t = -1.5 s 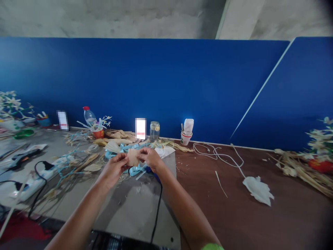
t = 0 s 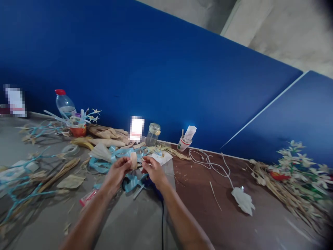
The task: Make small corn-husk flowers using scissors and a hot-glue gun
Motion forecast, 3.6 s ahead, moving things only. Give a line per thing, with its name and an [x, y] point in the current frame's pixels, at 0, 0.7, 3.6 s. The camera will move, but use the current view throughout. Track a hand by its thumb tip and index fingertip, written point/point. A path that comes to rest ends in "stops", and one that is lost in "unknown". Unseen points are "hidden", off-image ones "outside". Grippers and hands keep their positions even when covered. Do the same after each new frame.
pale corn husk piece: [133, 161] [137, 166] [133, 181]
blue hot-glue gun: [150, 185] [150, 185] [165, 170]
left hand: [134, 161]/[131, 162] [138, 167]/[137, 166] [134, 176]/[134, 173]
right hand: [141, 163]/[142, 159] [141, 170]/[141, 167] [170, 182]/[166, 180]

